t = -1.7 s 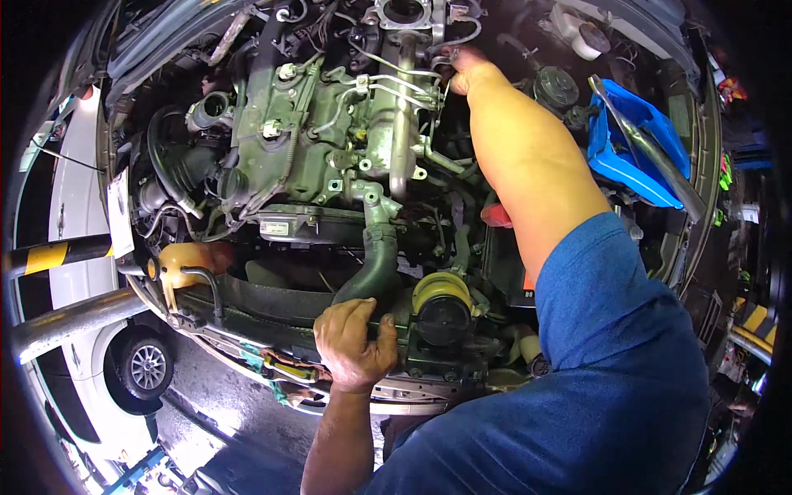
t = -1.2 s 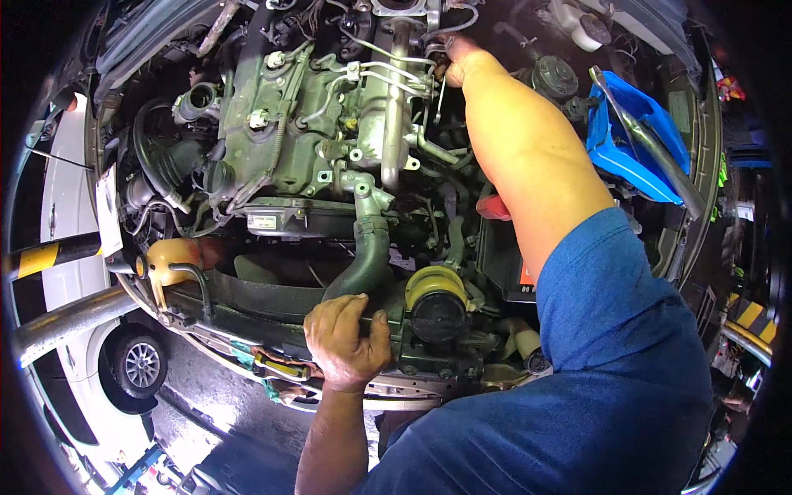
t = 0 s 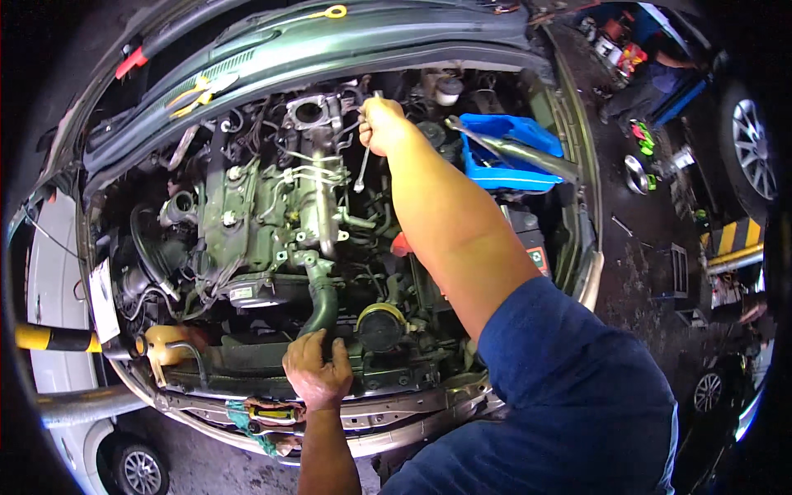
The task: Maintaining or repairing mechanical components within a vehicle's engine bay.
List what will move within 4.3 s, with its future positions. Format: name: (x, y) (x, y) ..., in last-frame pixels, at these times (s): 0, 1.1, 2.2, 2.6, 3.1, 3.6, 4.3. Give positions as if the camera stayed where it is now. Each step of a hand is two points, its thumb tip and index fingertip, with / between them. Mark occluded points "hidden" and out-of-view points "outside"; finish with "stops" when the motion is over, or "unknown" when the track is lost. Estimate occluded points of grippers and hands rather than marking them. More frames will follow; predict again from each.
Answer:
long silver combination wrench: (368, 146) (480, 138) hidden hidden (531, 163) stops
left hand: (338, 344)/(324, 334) (340, 340)/(326, 331) (327, 321)/(299, 304) (321, 328)/(306, 319) (299, 345)/(285, 349) (320, 339)/(297, 350) (349, 234)/(334, 221)
right hand: (364, 110)/(365, 110) (498, 147)/(503, 151) (523, 468)/(524, 464) (532, 433)/(528, 434) (625, 256)/(624, 253) (575, 272)/(570, 260) (525, 78)/(520, 75)

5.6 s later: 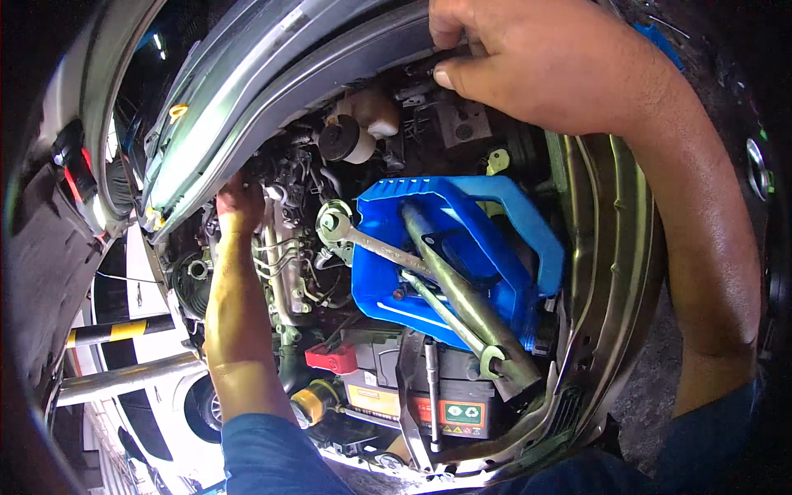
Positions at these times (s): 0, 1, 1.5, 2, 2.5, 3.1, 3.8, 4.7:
right hand: (467, 82)/(494, 62) (463, 66)/(476, 46) (463, 66)/(474, 46) (459, 64)/(471, 42) (466, 65)/(472, 41) (466, 64)/(477, 40) (475, 60)/(477, 36) (456, 64)/(467, 38)

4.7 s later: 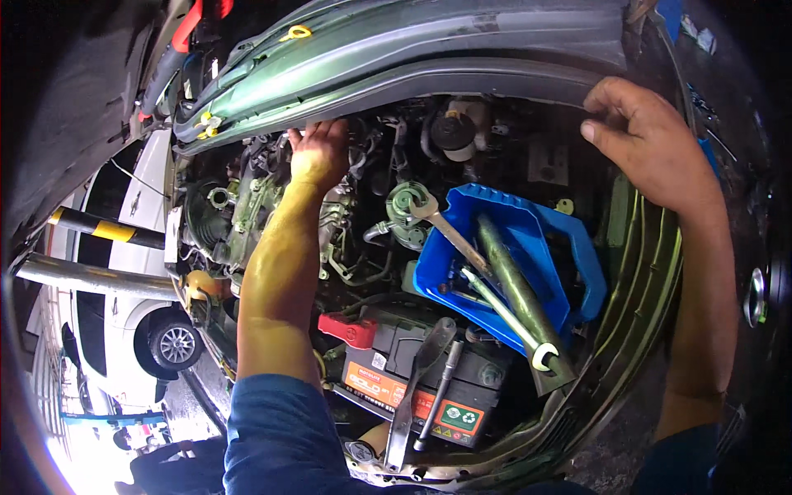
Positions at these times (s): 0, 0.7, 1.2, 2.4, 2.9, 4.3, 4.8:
left hand: (340, 140)/(343, 122) (437, 247)/(428, 211) (378, 139)/(348, 133) (375, 153)/(365, 147) (377, 155)/(357, 141) (328, 415)/(302, 417) (330, 421)/(305, 422)
right hand: (589, 126)/(598, 111) (591, 121)/(596, 106) (593, 123)/(597, 106) (597, 122)/(602, 110) (600, 118)/(604, 111) (357, 116)/(383, 101) (367, 77)/(380, 69)

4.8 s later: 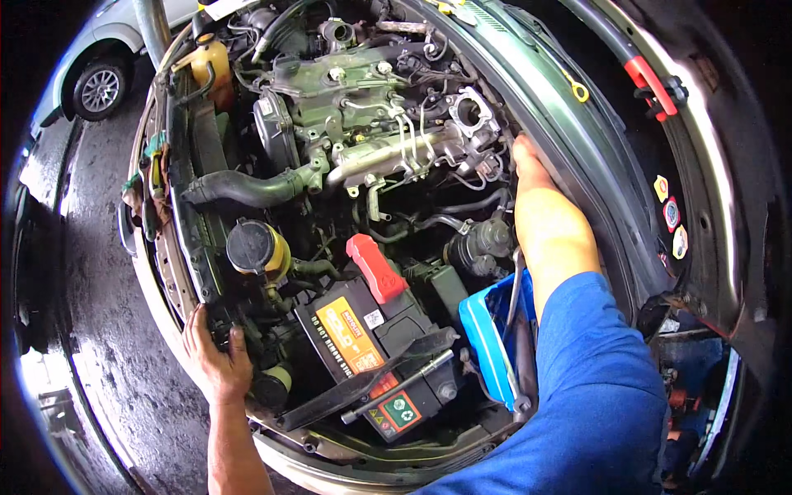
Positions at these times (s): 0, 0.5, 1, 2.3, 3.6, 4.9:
left hand: (235, 328)/(201, 307) (235, 333)/(200, 312) (239, 334)/(200, 313) (241, 337)/(200, 313) (237, 333)/(199, 306) (242, 312)/(203, 287)
right hand: (519, 125)/(524, 128) (509, 129)/(498, 131) (510, 129)/(499, 130) (510, 130)/(500, 126) (508, 113)/(515, 116) (549, 361)/(549, 350)

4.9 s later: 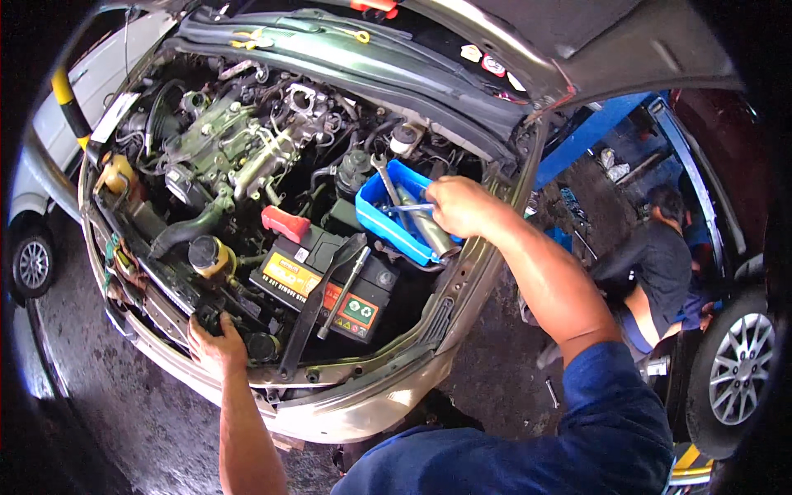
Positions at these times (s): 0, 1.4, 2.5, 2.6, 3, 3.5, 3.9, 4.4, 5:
small silver wrench: (412, 208) (435, 197) hidden hidden (347, 183) (346, 101) (336, 85) (329, 82) (322, 83)
socket extension bar with socket: (345, 292) (324, 314) (368, 174) (360, 176) (342, 294) stops
left hand: (223, 316)/(189, 315) (407, 271)/(390, 245) (411, 232)/(400, 212) (396, 226)/(402, 193) (304, 233)/(271, 192) (193, 322)/(169, 321) (190, 322)/(174, 324) stops
right hand: (439, 210)/(436, 205) (444, 222)/(449, 213) (422, 215)/(415, 193) (420, 212)/(409, 204) (378, 190)/(358, 172) (353, 109)/(348, 95) (342, 96)/(341, 80) (332, 91)/(336, 81) (323, 97)/(321, 100)

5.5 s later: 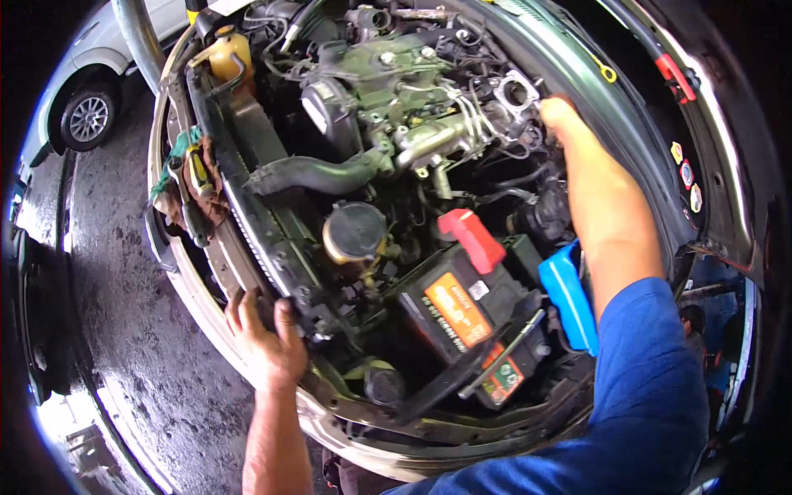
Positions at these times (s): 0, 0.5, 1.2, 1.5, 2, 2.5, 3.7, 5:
small silver wrench: hidden hidden hidden hidden (558, 105) (547, 108) hidden (605, 273)
left hand: (282, 302)/(251, 291) (336, 367)/(309, 322) (324, 388)/(328, 365) (324, 384)/(327, 363) (323, 382)/(320, 363) (316, 373)/(315, 362) (318, 373)/(315, 358) (301, 355)/(301, 347)
right hand: (539, 106)/(540, 110) (557, 115)/(564, 114) (558, 118)/(565, 116) (561, 120)/(566, 118) (563, 124)/(569, 124) (552, 125)/(549, 130) (534, 98)/(529, 91) (600, 307)/(602, 301)

